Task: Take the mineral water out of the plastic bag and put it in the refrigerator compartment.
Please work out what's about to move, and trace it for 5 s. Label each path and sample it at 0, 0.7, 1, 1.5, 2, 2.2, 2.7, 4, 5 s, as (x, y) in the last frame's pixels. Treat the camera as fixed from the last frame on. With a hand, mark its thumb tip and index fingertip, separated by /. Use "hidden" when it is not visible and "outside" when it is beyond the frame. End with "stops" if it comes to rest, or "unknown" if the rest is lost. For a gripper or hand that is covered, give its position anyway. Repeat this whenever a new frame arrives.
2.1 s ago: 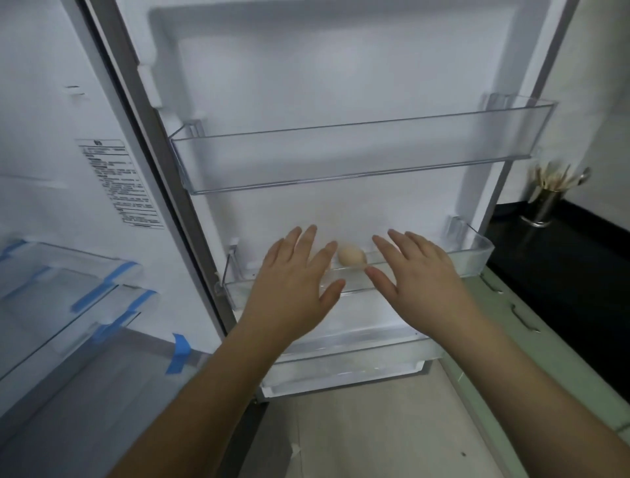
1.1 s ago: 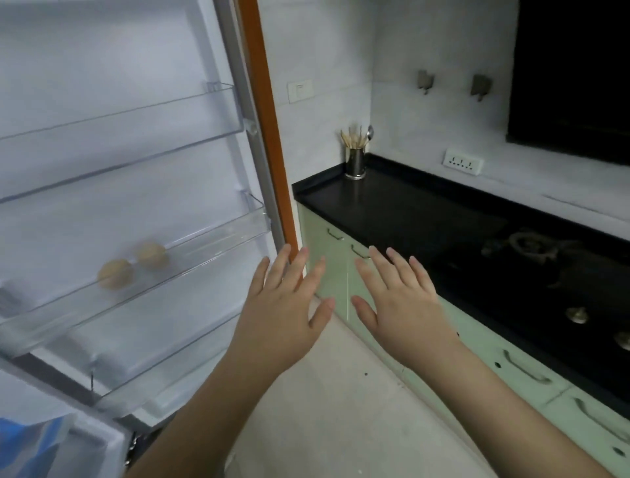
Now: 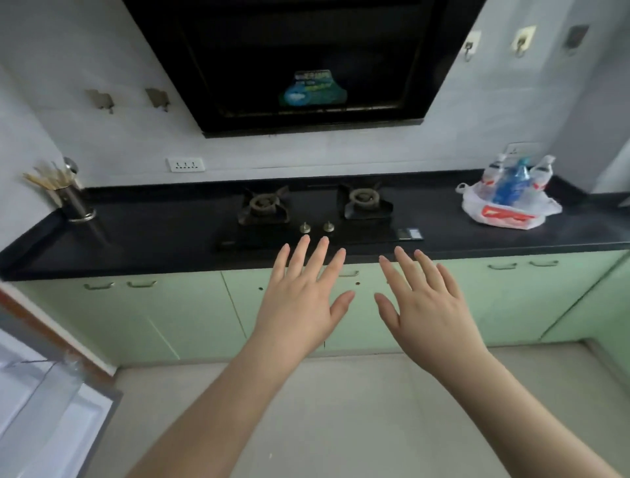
left hand: (354, 288)/(341, 248) outside/(627, 265) (629, 288)/(606, 251) (552, 219)/(547, 194) (601, 196)/(589, 179) (612, 191)/(600, 175) (578, 184)/(561, 175) (508, 189)/(501, 182) (497, 194)/(484, 187)
right hand: (380, 295)/(390, 265) outside outside (579, 235)/(584, 224) (614, 216)/(615, 211) outside (606, 192)/(607, 183) (538, 195)/(538, 187) (525, 190)/(532, 185)

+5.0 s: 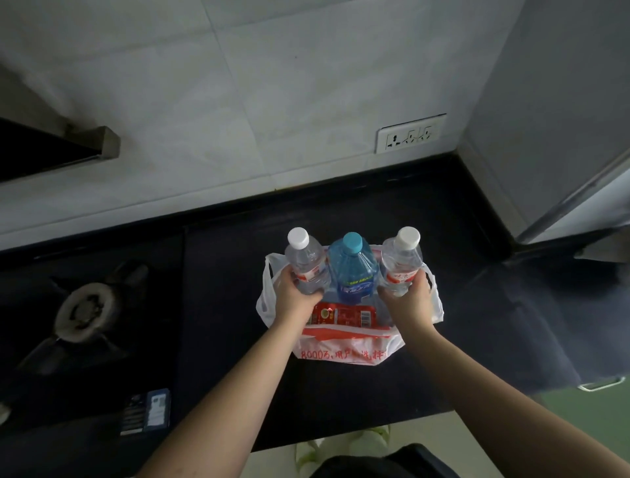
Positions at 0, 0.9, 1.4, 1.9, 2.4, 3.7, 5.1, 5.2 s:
clear water bottle with red-white label: (307, 265) (289, 255) (238, 298) (74, 440) outside hidden hidden hidden
clear water bottle with red-white label: (401, 263) (431, 261) (408, 316) outside outside hidden hidden hidden
left hand: (328, 286)/(309, 266) (316, 280)/(298, 265) (231, 318)/(265, 295) outside/(162, 436) outside unknown
right hand: (377, 282)/(397, 264) (403, 290)/(424, 263) (404, 338)/(394, 305) outside/(278, 427) (280, 471)/(204, 447) unknown

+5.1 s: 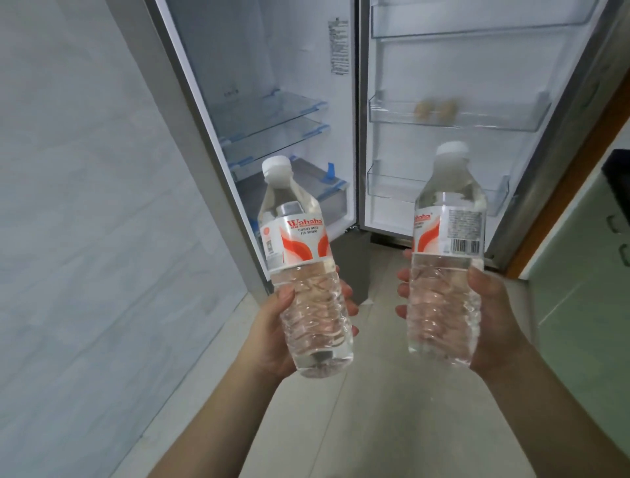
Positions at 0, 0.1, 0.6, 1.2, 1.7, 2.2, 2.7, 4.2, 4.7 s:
clear water bottle with red-white label: (304, 268) (299, 247) (257, 142) (273, 108) (281, 80) (246, 86) (219, 90) (214, 87) (217, 82)
clear water bottle with red-white label: (447, 256) (428, 227) (344, 127) (339, 96) (340, 67) (302, 70) (273, 62) (261, 68) (262, 69)
left hand: (313, 286)/(347, 274) (306, 262)/(339, 254) (262, 154)/(289, 159) (287, 112)/(290, 120) (300, 85)/(286, 85) (266, 94)/(251, 91) (235, 93)/(224, 88) (232, 103)/(228, 108) (240, 95)/(227, 102)
right hand: (474, 279)/(410, 261) (449, 242)/(392, 235) (347, 129)/(324, 142) (337, 96)/(323, 105) (340, 73)/(329, 78) (299, 74)/(297, 75) (266, 71)/(269, 69) (257, 83)/(260, 73) (263, 79)/(270, 69)

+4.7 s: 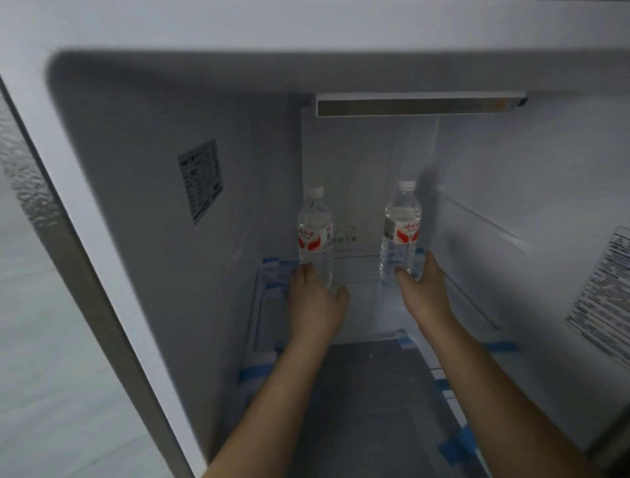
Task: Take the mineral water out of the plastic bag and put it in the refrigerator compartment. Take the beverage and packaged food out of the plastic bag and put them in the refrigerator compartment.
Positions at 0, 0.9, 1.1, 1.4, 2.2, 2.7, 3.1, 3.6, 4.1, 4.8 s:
left hand: (338, 285)/(318, 277) (366, 405)/(354, 355) outside/(344, 423) outside unknown
right hand: (396, 264)/(416, 245) (423, 396)/(419, 351) (427, 461)/(414, 404) outside unknown

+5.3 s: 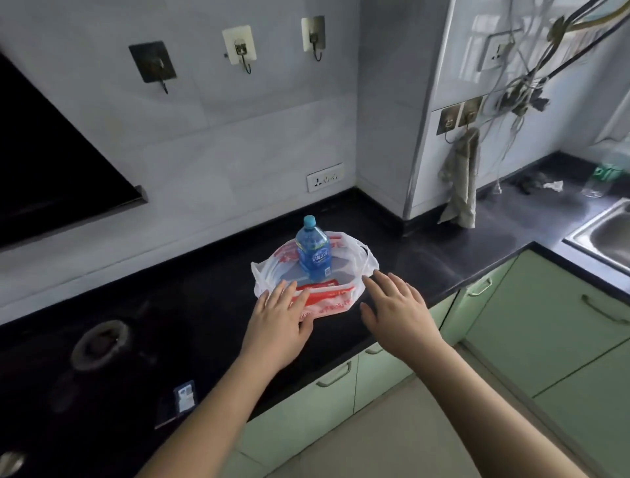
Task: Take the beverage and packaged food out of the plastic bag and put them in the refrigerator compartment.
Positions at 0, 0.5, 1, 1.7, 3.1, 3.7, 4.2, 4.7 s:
blue beverage bottle: (314, 250) (314, 250) (314, 250) (312, 249) (292, 233) (264, 225) (233, 211) (195, 226)
red food packet: (317, 286) (317, 286) (317, 286) (317, 286) (311, 282) (317, 241) (307, 220) (289, 224)
left hand: (312, 309)/(307, 283) (287, 283)/(283, 264) (301, 267)/(293, 250) (322, 260)/(298, 239) (307, 236)/(279, 221) (279, 226)/(249, 214) (233, 207)/(234, 201) (179, 213)/(202, 206)
right hand: (362, 300)/(363, 271) (327, 279)/(326, 261) (335, 276)/(331, 265) (331, 287)/(328, 275) (325, 271)/(320, 274) (332, 234)/(331, 235) (314, 230)/(312, 224) (293, 223)/(297, 225)

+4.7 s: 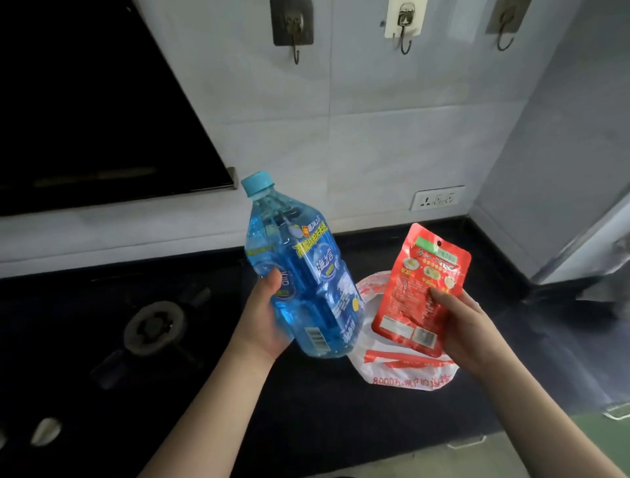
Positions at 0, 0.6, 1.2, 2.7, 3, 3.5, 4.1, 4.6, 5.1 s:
blue beverage bottle: (303, 271) (309, 368) hidden hidden hidden hidden hidden hidden hidden
red food packet: (421, 290) (391, 328) outside hidden hidden hidden hidden hidden hidden
left hand: (293, 259)/(318, 242) (304, 368)/(293, 326) unknown
right hand: (427, 289)/(417, 279) (395, 321)/(384, 311) (242, 466)/(227, 448) unknown

